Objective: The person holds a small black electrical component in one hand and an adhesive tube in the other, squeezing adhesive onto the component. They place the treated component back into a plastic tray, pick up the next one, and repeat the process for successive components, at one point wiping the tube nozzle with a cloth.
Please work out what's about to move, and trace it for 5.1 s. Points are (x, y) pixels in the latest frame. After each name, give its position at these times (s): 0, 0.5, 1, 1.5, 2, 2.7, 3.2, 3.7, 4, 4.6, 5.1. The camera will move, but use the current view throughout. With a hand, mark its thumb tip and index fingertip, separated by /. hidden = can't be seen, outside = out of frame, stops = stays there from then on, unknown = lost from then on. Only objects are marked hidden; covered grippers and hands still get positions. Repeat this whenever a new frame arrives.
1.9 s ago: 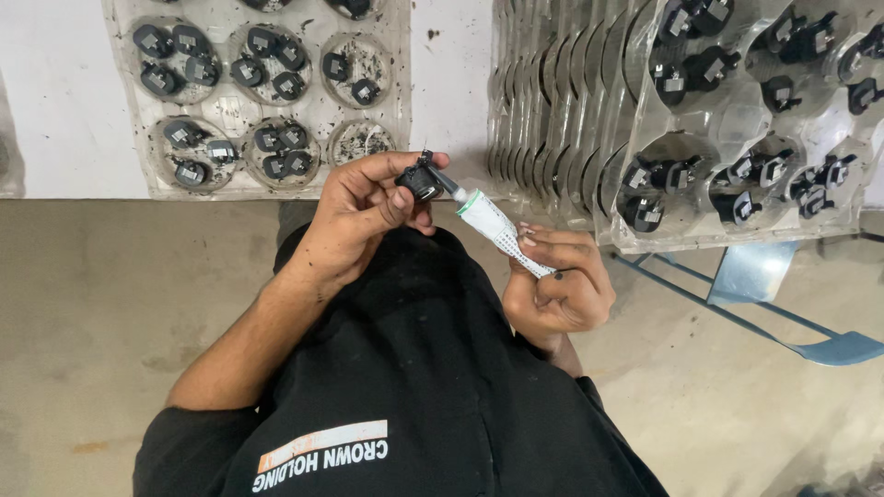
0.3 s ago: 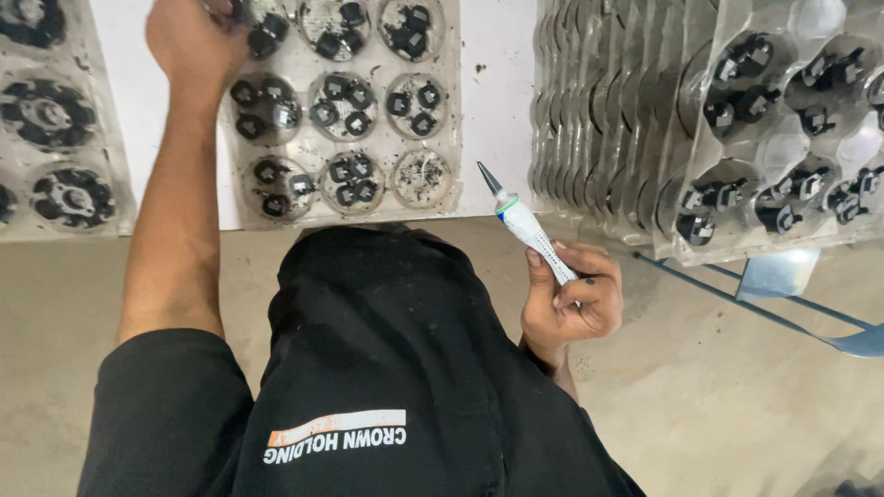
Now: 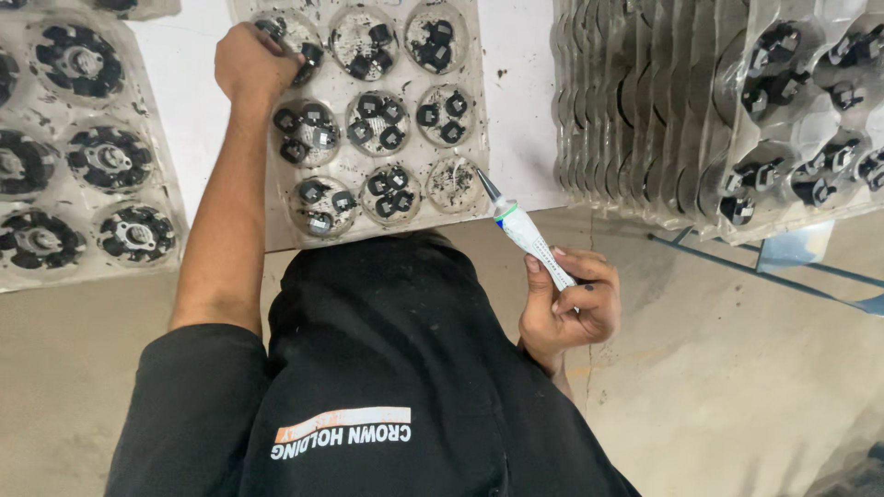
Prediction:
white adhesive tube: (528, 236) (478, 248) (469, 240) (476, 222) (414, 247) (393, 257) (395, 257) (408, 252) (413, 247) (436, 228) (465, 223)
small black component: hidden (278, 54) (285, 48) (295, 116) (306, 193) (303, 201) (306, 196) (340, 210) (341, 209) (312, 151) (284, 72)
left hand: (312, 50)/(282, 51) (309, 59)/(286, 57) (323, 57)/(289, 48) (300, 129)/(282, 99) (314, 199)/(295, 160) (310, 220)/(297, 167) (316, 219)/(301, 164) (329, 228)/(339, 184) (327, 226)/(349, 188) (317, 168)/(311, 131) (311, 72)/(275, 69)
right hand: (534, 256)/(562, 303) (487, 267)/(510, 313) (478, 257)/(507, 305) (483, 244)/(529, 255) (434, 246)/(478, 291) (432, 257)/(459, 312) (431, 257)/(456, 312) (439, 249)/(464, 303) (442, 250)/(468, 300) (453, 237)/(487, 291) (477, 237)/(510, 283)

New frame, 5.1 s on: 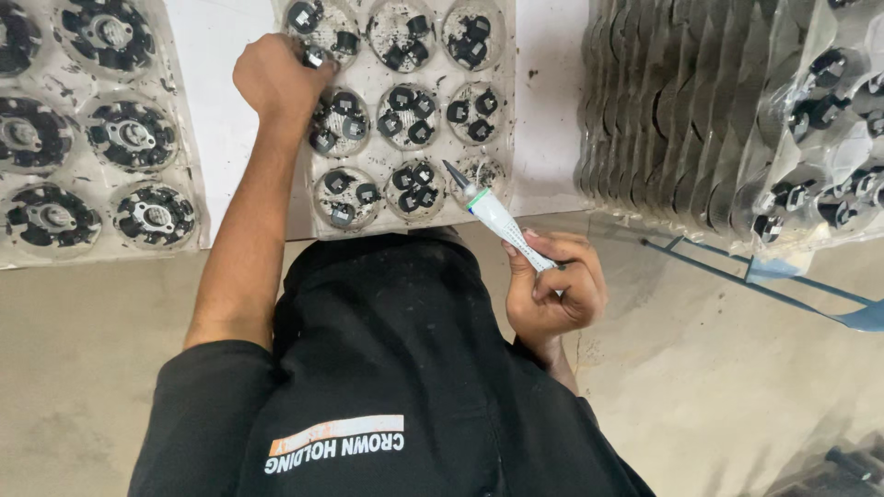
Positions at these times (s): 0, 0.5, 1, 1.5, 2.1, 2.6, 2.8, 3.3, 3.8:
white adhesive tube: (501, 225) (516, 209) (519, 206) (455, 233) (443, 241) (446, 241) (448, 236) (467, 232) (470, 228)
small black component: (345, 43) (350, 42) (323, 107) (333, 192) (340, 194) (348, 188) (351, 182) (393, 197) (395, 193)
left hand: (340, 58)/(304, 52) (351, 44)/(351, 28) (318, 85)/(324, 64) (376, 200)/(346, 145) (356, 205)/(347, 152) (363, 208)/(353, 148) (372, 204)/(361, 145) (388, 210)/(402, 170) (386, 201)/(410, 169)
right hand: (512, 240)/(544, 287) (530, 226)/(563, 270) (531, 223)/(559, 243) (476, 239)/(519, 281) (473, 244)/(503, 294) (478, 245)/(507, 296) (480, 240)/(510, 292) (494, 235)/(526, 289) (499, 234)/(535, 285)

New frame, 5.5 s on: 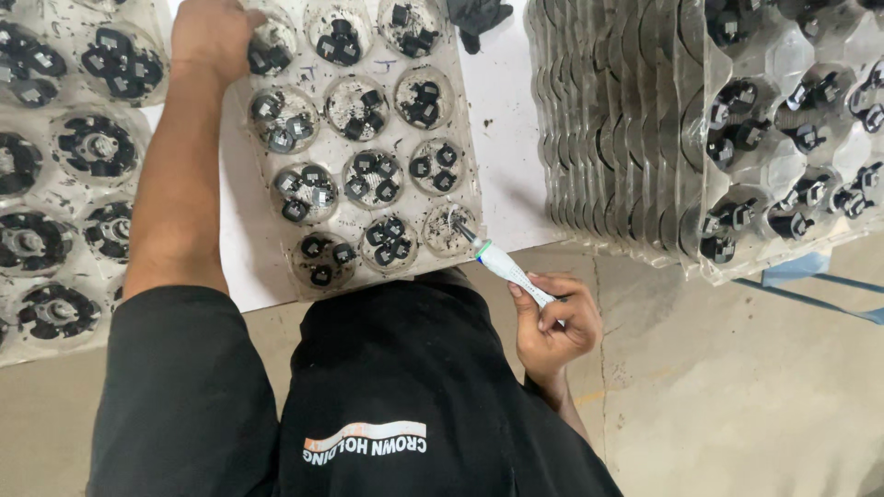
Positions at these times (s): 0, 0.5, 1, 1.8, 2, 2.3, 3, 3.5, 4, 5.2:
white adhesive tube: (507, 269) (439, 269) (406, 292) (405, 307) (404, 307) (404, 306) (413, 299) (415, 293) (417, 266) (479, 253)
small black component: hidden (267, 154) (263, 286) (268, 303) (269, 299) (270, 293) (292, 302) (303, 290) (297, 205) (240, 17)
right hand: (519, 283)/(548, 321) (450, 286)/(493, 290) (427, 294)/(471, 334) (441, 311)/(469, 362) (440, 311)/(468, 362) (438, 310)/(467, 361) (432, 297)/(471, 344) (442, 293)/(473, 346) (441, 278)/(479, 324) (490, 270)/(518, 308)

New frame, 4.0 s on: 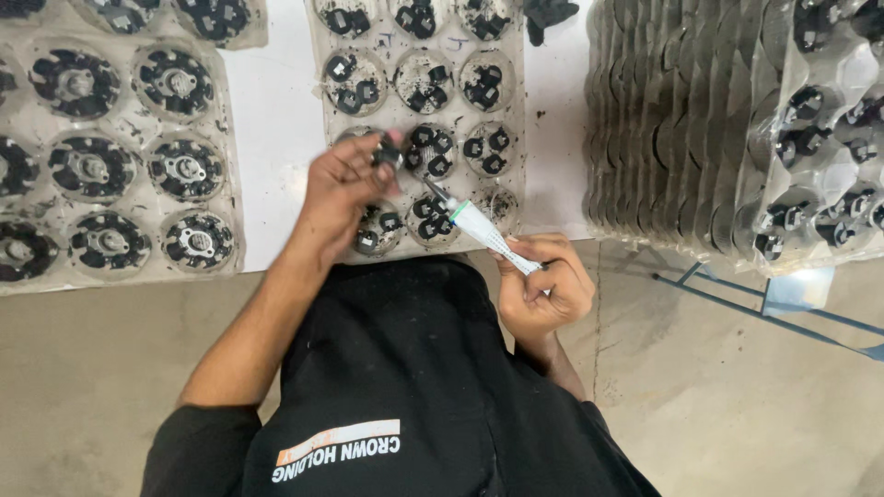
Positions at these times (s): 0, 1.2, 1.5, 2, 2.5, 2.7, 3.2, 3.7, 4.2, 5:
white adhesive tube: (482, 231) (530, 231) (533, 231) (503, 224) (478, 257) (473, 259) (477, 265) (472, 258) (487, 258) (526, 235)
small black component: (388, 152) outside stops
small black component: hidden hidden (340, 11) (387, 135) (400, 201) (400, 203) (405, 207) (407, 202) (426, 219) (350, 71)
left hand: (392, 167)/(394, 132) (355, 38)/(354, 3) (347, 30)/outside (395, 153)/(361, 114) (407, 218)/(403, 170) (404, 222)/(405, 170) (409, 228)/(413, 174) (414, 222)/(417, 172) (417, 227)/(435, 198) (363, 89)/(347, 53)
right hand: (503, 245)/(538, 292) (539, 249)/(564, 287) (540, 251)/(567, 281) (512, 243)/(550, 270) (496, 260)/(538, 312) (503, 269)/(536, 319) (513, 279)/(539, 325) (506, 273)/(539, 322) (514, 264)/(540, 317) (540, 250)/(568, 298)

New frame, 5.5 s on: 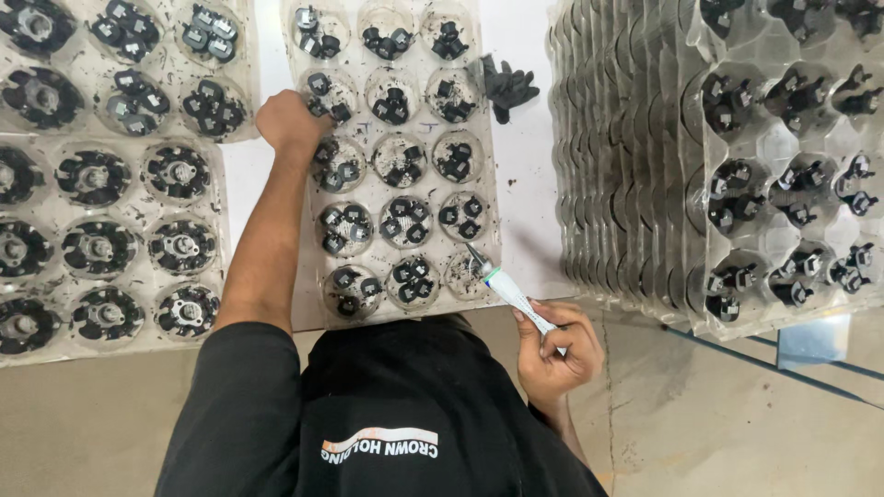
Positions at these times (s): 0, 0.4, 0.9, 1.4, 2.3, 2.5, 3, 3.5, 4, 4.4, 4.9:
white adhesive tube: (510, 293) (513, 289) (475, 286) (449, 307) (440, 332) (442, 332) (455, 333) (450, 329) (484, 314) (505, 311) (503, 307)
small black component: (340, 112) (347, 110) (359, 203) (354, 261) (361, 284) (360, 282) (385, 297) (388, 295) (367, 227) (334, 117) (339, 112)
left hand: (335, 118)/(306, 112) (349, 111)/(353, 103) (356, 188)/(360, 177) (379, 274)/(356, 227) (372, 297)/(369, 250) (374, 296)/(369, 248) (392, 309)/(401, 269) (384, 301)/(401, 274) (373, 235)/(365, 203) (352, 127)/(337, 101) (360, 130)/(370, 109)
right hand: (521, 309)/(548, 346) (521, 302)/(546, 339) (490, 292)/(516, 297) (462, 316)/(501, 352) (470, 341)/(496, 386) (474, 342)/(498, 386) (473, 334)/(503, 380) (474, 335)/(502, 383) (491, 321)/(525, 367) (513, 325)/(543, 368) (509, 321)/(541, 360)

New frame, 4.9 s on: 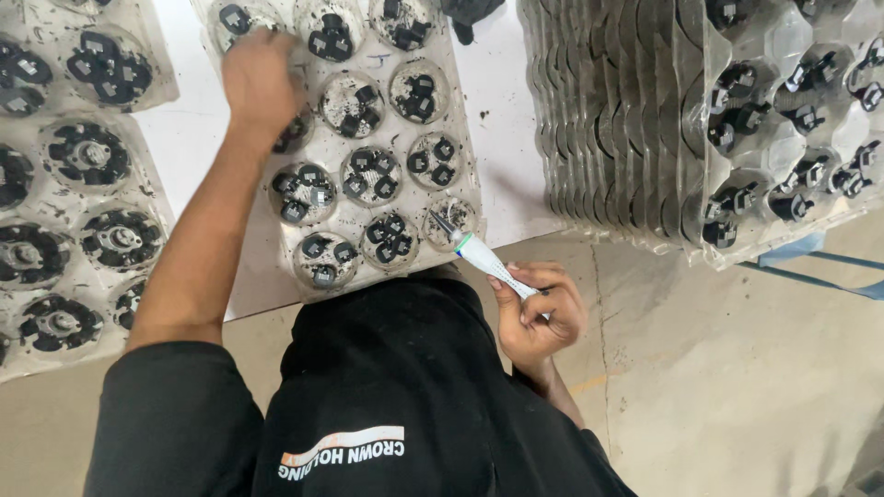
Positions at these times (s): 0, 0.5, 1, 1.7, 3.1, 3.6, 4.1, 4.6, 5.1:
white adhesive tube: (486, 261) (480, 263) (485, 258) (446, 295) (432, 293) (441, 289) (439, 286) (497, 254) (535, 235)
small black component: (354, 126) (353, 116) (343, 137) (359, 253) (369, 253) (373, 267) (367, 265) (333, 110) (400, 35)
left hand: (298, 71)/(306, 43) (353, 115)/(355, 84) (346, 143)/(343, 117) (364, 256)/(362, 212) (369, 258)/(374, 216) (363, 269)/(384, 236) (354, 267)/(385, 237) (348, 121)/(328, 89) (412, 62)/(403, 41)
right hand: (495, 275)/(531, 312) (490, 274)/(525, 310) (494, 277)/(533, 278) (463, 300)/(504, 344) (455, 299)/(491, 343) (470, 297)/(498, 344) (468, 294)/(500, 343) (510, 265)/(543, 304) (547, 247)/(574, 279)

